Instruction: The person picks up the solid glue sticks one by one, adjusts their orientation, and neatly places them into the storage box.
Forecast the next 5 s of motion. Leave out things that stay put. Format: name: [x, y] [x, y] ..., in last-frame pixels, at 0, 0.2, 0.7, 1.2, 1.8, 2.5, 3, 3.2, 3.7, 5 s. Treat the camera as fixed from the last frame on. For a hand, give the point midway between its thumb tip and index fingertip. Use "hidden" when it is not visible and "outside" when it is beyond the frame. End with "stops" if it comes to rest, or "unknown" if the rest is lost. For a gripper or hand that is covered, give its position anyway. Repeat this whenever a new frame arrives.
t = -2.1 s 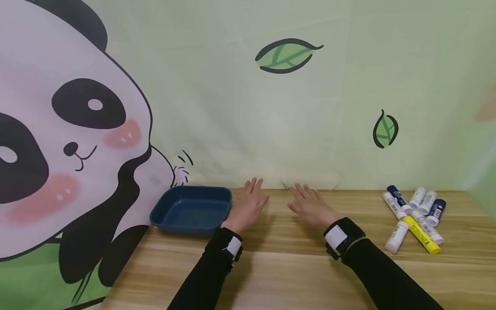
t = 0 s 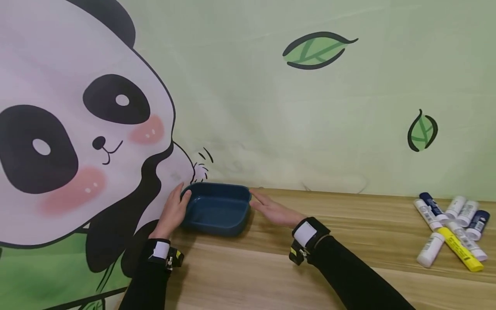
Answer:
dark blue plastic storage box: [215, 209] [215, 209] [215, 209] [215, 210] [218, 210] [231, 209] [233, 210] [237, 209] [268, 206] [330, 226]
left hand: [189, 184] [185, 186] [186, 190] [186, 190] [186, 191] [199, 194] [199, 195] [202, 194] [227, 189] [274, 205]

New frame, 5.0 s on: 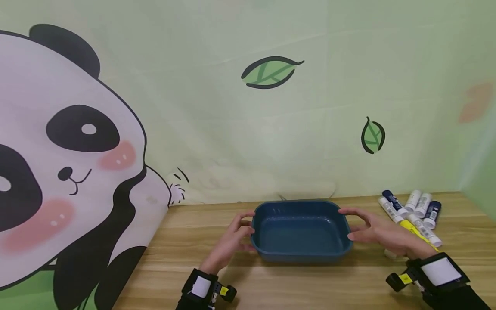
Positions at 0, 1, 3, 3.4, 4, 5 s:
dark blue plastic storage box: [301, 231] [305, 241] stops
left hand: [250, 216] [255, 224] stops

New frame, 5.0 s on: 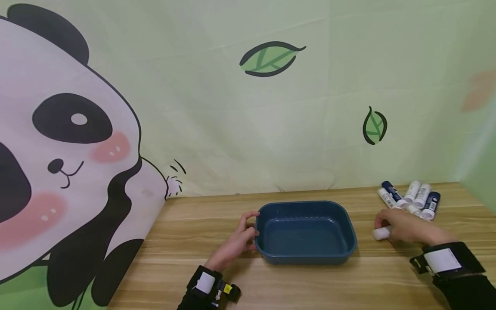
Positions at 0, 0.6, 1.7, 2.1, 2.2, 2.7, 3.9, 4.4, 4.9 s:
white glue stick: [388, 232] [388, 232] [388, 235] [385, 232] [384, 230] [383, 227] [360, 213] [349, 212] [341, 215]
right hand: [370, 226] [364, 222] [366, 223] [363, 218] [363, 216] [361, 213] [342, 201] [332, 201] [325, 205]

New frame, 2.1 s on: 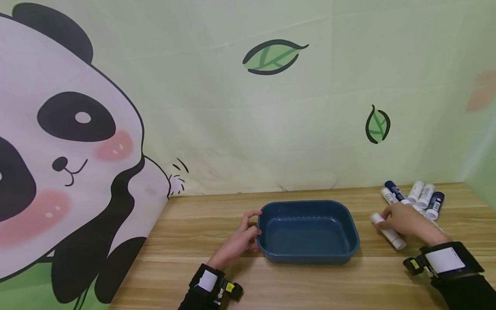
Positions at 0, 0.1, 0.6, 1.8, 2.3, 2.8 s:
white glue stick: [388, 232] [387, 230] [386, 226] [363, 213] [352, 211] [344, 214]
right hand: [366, 217] [365, 216] [364, 213] [345, 201] [334, 201] [328, 205]

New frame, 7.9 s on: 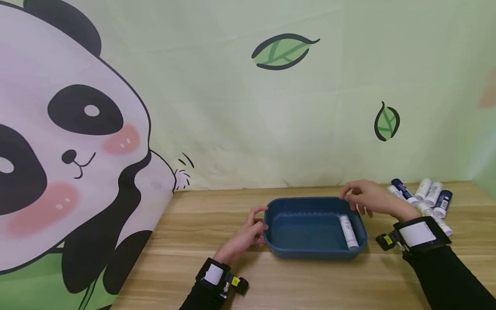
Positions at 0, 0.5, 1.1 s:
right hand: [332, 195] [336, 191] [356, 188]

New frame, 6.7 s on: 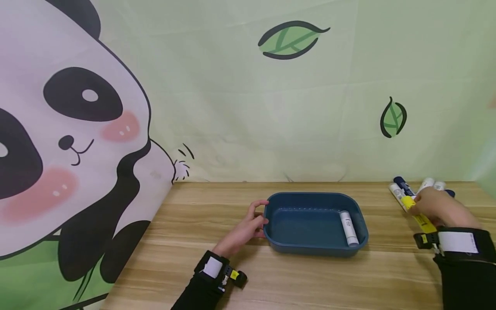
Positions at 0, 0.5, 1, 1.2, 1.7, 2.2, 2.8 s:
yellow glue stick: hidden hidden hidden [389, 205] [374, 205] [365, 207] [356, 209]

